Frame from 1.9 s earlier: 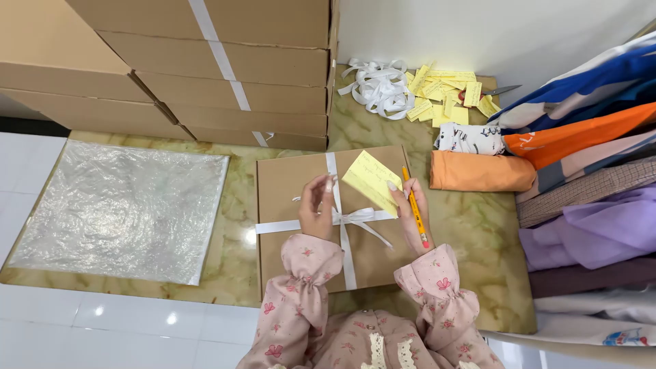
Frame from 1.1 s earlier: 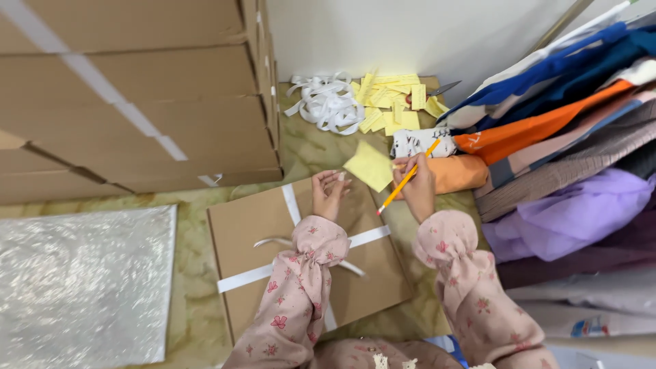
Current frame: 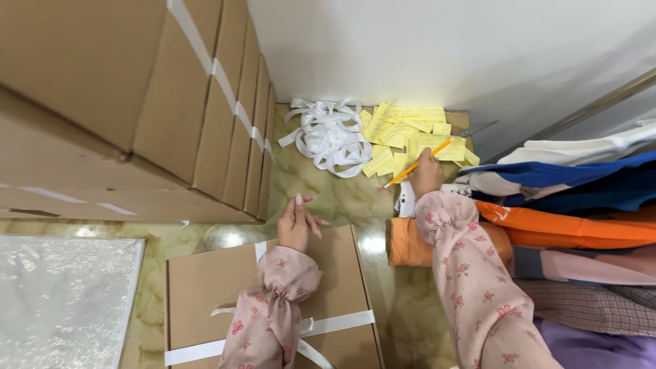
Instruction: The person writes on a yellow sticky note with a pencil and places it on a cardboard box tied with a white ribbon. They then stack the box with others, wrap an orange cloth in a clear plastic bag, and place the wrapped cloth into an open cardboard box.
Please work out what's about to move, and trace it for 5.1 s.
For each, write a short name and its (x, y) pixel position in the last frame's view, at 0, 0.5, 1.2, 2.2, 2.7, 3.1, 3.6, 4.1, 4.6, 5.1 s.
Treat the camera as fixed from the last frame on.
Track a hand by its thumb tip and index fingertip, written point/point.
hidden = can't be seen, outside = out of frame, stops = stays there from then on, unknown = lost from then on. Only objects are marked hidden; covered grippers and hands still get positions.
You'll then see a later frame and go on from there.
yellow pencil with pink eraser: (418, 163) (430, 181) (304, 312) (271, 294) (274, 292) (282, 289) (250, 316) (254, 316) (245, 317) (258, 299)
small yellow sticky note strip: hidden (405, 166) (265, 295) (248, 280) (248, 277) (251, 272) (237, 291) (249, 276) (237, 284) (248, 281)
cardboard box tied with a white ribbon bow: (271, 330) (268, 333) (266, 345) (273, 345) stops
left hand: (296, 200)/(313, 198) (240, 228)/(252, 228) (184, 293)/(167, 284) (221, 268)/(225, 261) (154, 278)/(150, 279) (209, 292)/(204, 273) (245, 282)/(239, 277) (248, 273)/(252, 277) (230, 280)/(234, 288) (230, 299)/(233, 311)
right hand: (407, 166)/(420, 159) (414, 179)/(431, 177) (284, 314)/(298, 310) (251, 286)/(268, 288) (256, 278)/(271, 287) (261, 275)/(277, 280) (232, 321)/(244, 316) (238, 301)/(247, 306) (241, 307)/(238, 313) (261, 300)/(250, 298)

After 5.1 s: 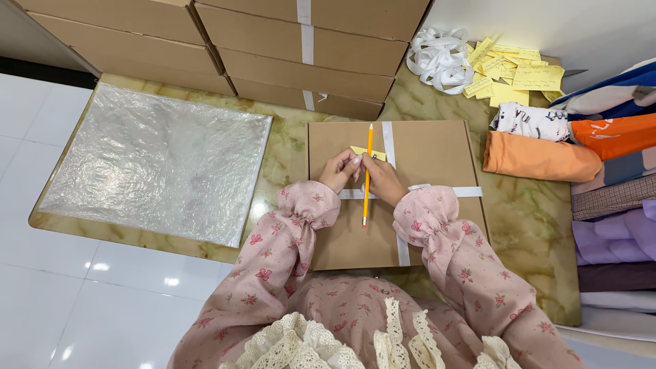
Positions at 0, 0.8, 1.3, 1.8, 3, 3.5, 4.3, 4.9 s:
yellow pencil with pink eraser: (368, 175) (402, 166) (446, 201) (585, 296) outside outside outside (554, 302)
left hand: (361, 158)/(360, 169) (351, 139)/(354, 148) (425, 164)/(425, 175) (462, 202)/(463, 210) (579, 320)/(575, 322) (610, 324)/(606, 337) (493, 266)/(498, 270) (442, 236)/(447, 237)
right hand: (367, 180)/(365, 170) (389, 169)/(402, 159) (421, 187)/(447, 194) (546, 279)/(580, 289) (626, 363)/outside (591, 367)/(631, 360) (599, 353)/(625, 361) (529, 293)/(552, 294)

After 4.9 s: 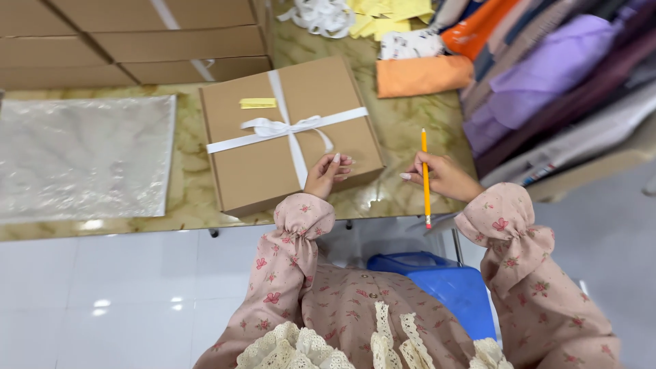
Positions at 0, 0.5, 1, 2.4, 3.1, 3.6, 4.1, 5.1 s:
yellow pencil with pink eraser: (425, 178) (339, 139) (311, 127) (296, 105) (290, 108) (290, 107) (291, 108) (296, 111)
small yellow sticky note strip: (258, 103) (258, 103) (259, 107) (256, 117) stops
left hand: (338, 157)/(346, 158) (261, 134)/(268, 134) (255, 124)/(251, 106) (256, 125)/(253, 123) (258, 130)/(249, 125) (259, 130)/(248, 125) (260, 132)/(250, 126) (259, 130)/(250, 120)
right hand: (406, 178)/(422, 173) (323, 142)/(336, 136) (293, 125)/(304, 125) (263, 109)/(269, 115) (259, 112)/(264, 118) (259, 111)/(265, 118) (262, 114)/(267, 119) (268, 113)/(273, 119)

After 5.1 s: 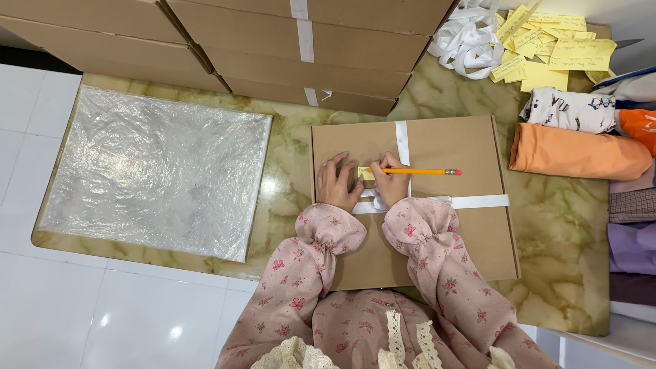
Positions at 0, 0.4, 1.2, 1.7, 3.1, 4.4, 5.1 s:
yellow pencil with pink eraser: (414, 171) (419, 167) (427, 166) (425, 175) (428, 175) (443, 168) (438, 172)
right hand: (376, 162)/(382, 173) (379, 162)/(384, 172) (386, 162)/(390, 172) (380, 164)/(386, 176) (387, 164)/(392, 175) (396, 159)/(403, 168) (393, 162)/(400, 172)

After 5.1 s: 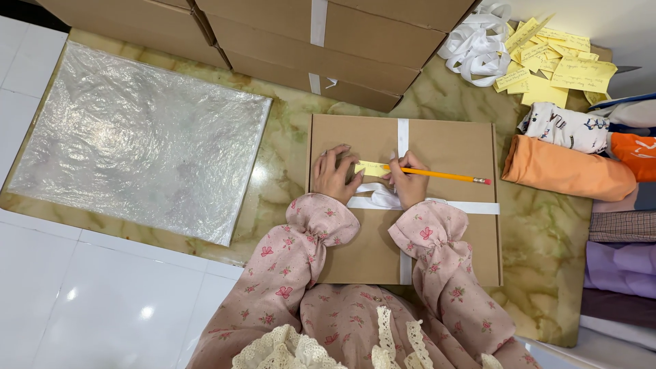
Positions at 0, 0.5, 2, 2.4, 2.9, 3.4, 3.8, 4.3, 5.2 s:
yellow pencil with pink eraser: (436, 174) (435, 174) (442, 174) (447, 171) (447, 172) (448, 172) (445, 174) (449, 173) (413, 174)
right hand: (393, 159)/(398, 170) (390, 160)/(395, 171) (398, 161)/(402, 172) (404, 159)/(408, 171) (404, 161)/(407, 172) (404, 162)/(408, 172) (404, 163)/(408, 172) (407, 163)/(410, 172) (373, 162)/(376, 172)

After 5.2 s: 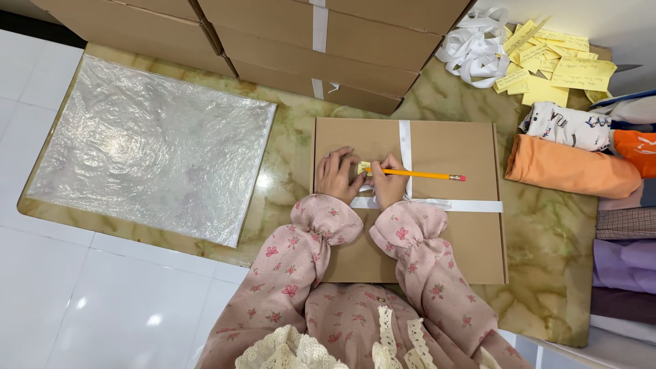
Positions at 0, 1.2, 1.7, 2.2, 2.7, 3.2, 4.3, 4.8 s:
yellow pencil with pink eraser: (414, 173) (416, 175) (413, 174) (415, 180) (417, 179) (422, 176) (427, 180) (429, 180)
right hand: (375, 162)/(378, 171) (377, 163)/(381, 172) (375, 164)/(379, 172) (377, 164)/(382, 175) (379, 166)/(384, 175) (382, 167)/(387, 175) (386, 167)/(391, 178) (387, 167)/(392, 178)

